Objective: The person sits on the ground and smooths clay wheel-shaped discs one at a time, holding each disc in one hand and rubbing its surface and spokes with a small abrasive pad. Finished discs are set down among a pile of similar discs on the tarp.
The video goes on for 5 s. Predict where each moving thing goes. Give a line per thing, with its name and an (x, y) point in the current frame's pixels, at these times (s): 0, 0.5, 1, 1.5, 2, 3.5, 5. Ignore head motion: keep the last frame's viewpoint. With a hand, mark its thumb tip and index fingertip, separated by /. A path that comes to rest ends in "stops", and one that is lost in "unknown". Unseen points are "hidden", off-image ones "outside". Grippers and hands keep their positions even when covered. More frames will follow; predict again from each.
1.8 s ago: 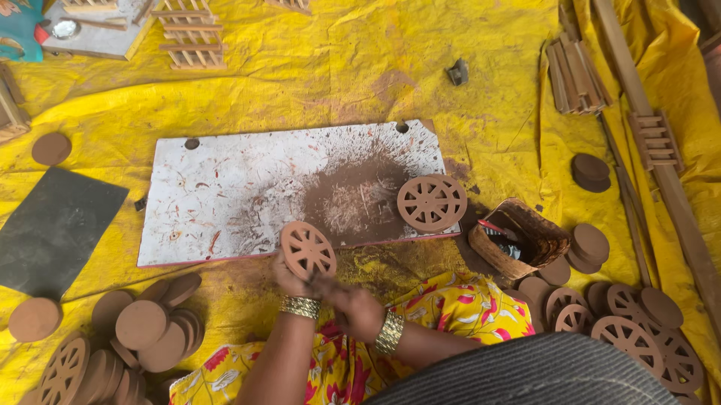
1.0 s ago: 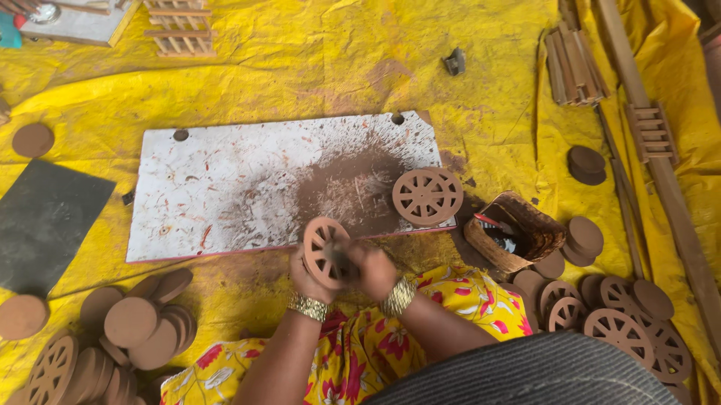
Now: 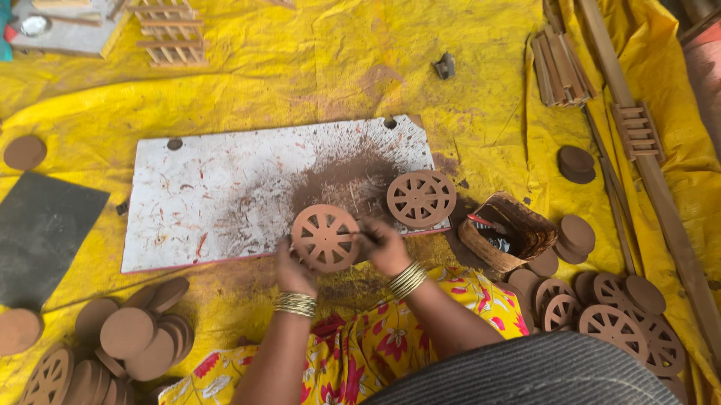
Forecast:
brown spoked wheel disc: (326, 237) (324, 251) (325, 254) (333, 229) (330, 247) (336, 255) (328, 249)
small gray sandpaper pad: (363, 235) (343, 245) (344, 247) (316, 248) (320, 256) (349, 243) (317, 270)
left hand: (280, 237)/(296, 232) (290, 240)/(325, 227) (301, 247)/(322, 234) (299, 245)/(328, 236) (289, 248)/(336, 248) (309, 251)/(323, 251) (291, 243)/(330, 247)
right hand: (355, 240)/(354, 225) (343, 251)/(339, 229) (341, 263)/(336, 233) (329, 286)/(311, 258) (333, 281)/(318, 259) (353, 259)/(355, 217) (340, 276)/(322, 263)

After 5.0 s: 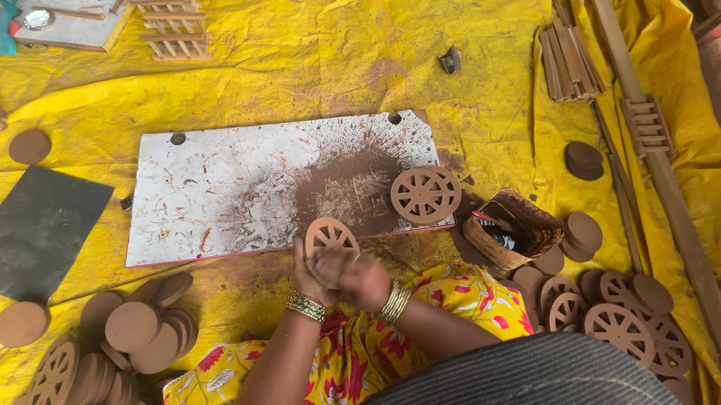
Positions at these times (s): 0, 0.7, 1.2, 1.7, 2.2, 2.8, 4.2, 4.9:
brown spoked wheel disc: (331, 244) (335, 262) (334, 259) (326, 255) (321, 250) (328, 255) (327, 236) (325, 234)
small gray sandpaper pad: (320, 266) (339, 240) (344, 239) (343, 237) (330, 264) (351, 241) (366, 215) hidden
left hand: (294, 239)/(334, 242) (309, 246)/(338, 239) (308, 246)/(332, 234) (304, 242)/(322, 230) (290, 250)/(313, 235) (303, 247)/(321, 235) (296, 231)/(300, 232) (295, 228)/(301, 213)
right hand: (343, 272)/(326, 258) (343, 262)/(329, 241) (344, 259)/(338, 233) (338, 261)/(331, 238) (336, 264)/(330, 257) (344, 257)/(349, 255) (364, 221)/(364, 209) (387, 203)/(396, 198)

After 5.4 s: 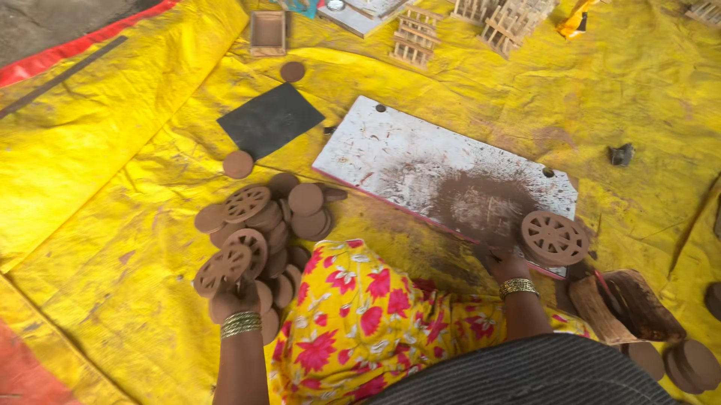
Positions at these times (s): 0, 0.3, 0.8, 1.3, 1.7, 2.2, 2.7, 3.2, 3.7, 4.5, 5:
brown spoked wheel disc: (223, 269) (198, 262) (198, 262) hidden hidden hidden hidden hidden hidden hidden hidden
brown spoked wheel disc: (551, 237) (551, 237) (551, 237) (551, 237) (551, 237) (546, 237) (465, 221) (457, 220) (461, 228) (457, 239) (467, 235)
small gray sandpaper pad: hidden hidden hidden hidden hidden hidden (485, 235) (434, 243) (474, 237) (442, 242) (434, 244)
left hand: (214, 266)/(219, 251) (239, 250)/(253, 236) (254, 244)/(261, 233) (379, 231)/(383, 216) (434, 235)/(436, 235) (434, 242)/(437, 239) (438, 222)/(447, 219) (428, 219)/(443, 225) (431, 226)/(441, 225) (448, 258)/(452, 251) (434, 250)/(441, 245)
right hand: (476, 251)/(481, 239) (476, 259)/(478, 245) (457, 261)/(457, 256) (404, 306)/(411, 276) (462, 261)/(473, 249) (486, 264)/(499, 254) (492, 241)/(487, 232) (446, 266)/(444, 242) (454, 245)/(470, 228) (450, 244)/(458, 234) (437, 248)/(439, 247)

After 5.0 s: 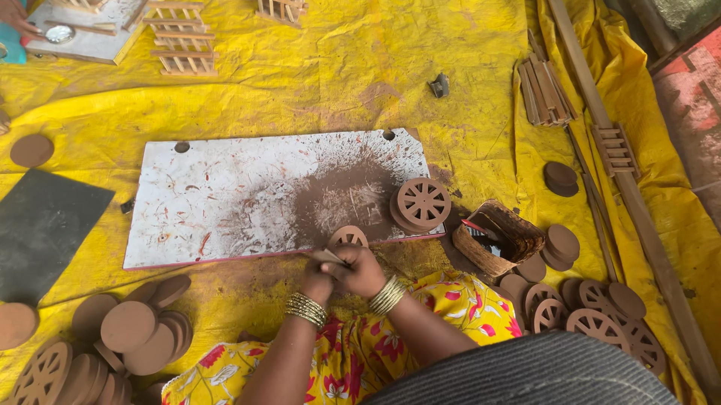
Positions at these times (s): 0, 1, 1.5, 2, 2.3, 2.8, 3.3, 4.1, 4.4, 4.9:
brown spoked wheel disc: (348, 244) (341, 253) (350, 264) (335, 257) (332, 258) (331, 255) (327, 251) (310, 244) (312, 245) (322, 245)
small gray sandpaper pad: (328, 258) (363, 222) (371, 225) (337, 247) (342, 245) (350, 243) (364, 239) (322, 280) (329, 263) (322, 279)
left hand: (333, 257)/(338, 247) (339, 261)/(337, 243) (343, 276)/(350, 258) (303, 244)/(328, 240) (310, 245)/(325, 241) (300, 244)/(317, 235) (291, 247)/(306, 235) (274, 250)/(295, 234) (281, 248)/(300, 234) (291, 248)/(311, 236)
right hand: (332, 260)/(334, 258) (360, 224)/(364, 224) (363, 231)/(366, 222) (335, 257)/(334, 248) (342, 247)/(339, 239) (346, 251)/(342, 244) (352, 247)/(349, 242) (335, 276)/(333, 273) (338, 267)/(334, 262) (335, 275)/(333, 270)

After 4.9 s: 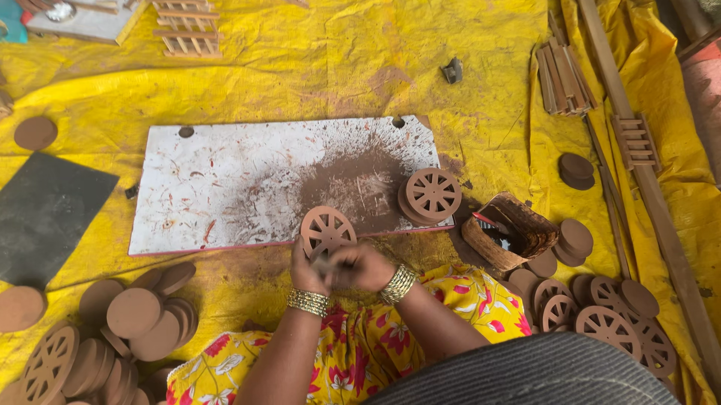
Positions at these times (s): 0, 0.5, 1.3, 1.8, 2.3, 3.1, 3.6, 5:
brown spoked wheel disc: (328, 234) (332, 238) (337, 247) (329, 249) (336, 245) (336, 249) (335, 253) (324, 239)
small gray sandpaper pad: (327, 268) (327, 265) (357, 225) (338, 247) (357, 223) (347, 230) (341, 234) hidden
left hand: (297, 236)/(317, 224) (302, 237)/(320, 228) (315, 230)/(329, 232) (300, 236)/(328, 225) (307, 237)/(334, 223) (307, 235)/(333, 222) (314, 238)/(342, 233) (297, 234)/(317, 223)
right hand: (340, 264)/(338, 259) (339, 272)/(340, 264) (361, 230)/(357, 225) (341, 252)/(341, 245) (360, 223)/(363, 215) (346, 255)/(339, 221) (348, 260)/(343, 236) (333, 275)/(312, 249)

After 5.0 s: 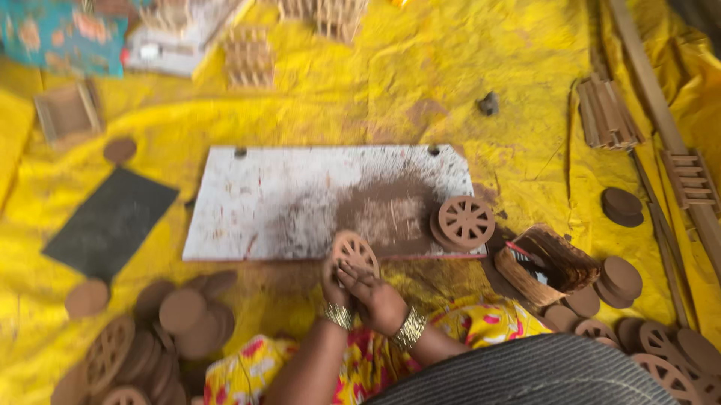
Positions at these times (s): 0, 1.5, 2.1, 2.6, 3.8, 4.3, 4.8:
brown spoked wheel disc: (355, 260) (364, 260) (359, 252) (389, 253) (300, 276) (254, 324) outside
left hand: (330, 253)/(349, 243) (343, 242)/(359, 237) (343, 241)/(349, 230) (403, 256)/(403, 248) (277, 275)/(290, 246) (219, 341)/(232, 314) (150, 397)/(159, 366)
right hand: (362, 295)/(343, 267) (373, 283)/(367, 269) (380, 276)/(380, 264) (396, 251)/(391, 243) (296, 292)/(283, 253) (264, 322)/(252, 300) (287, 318)/(282, 301)

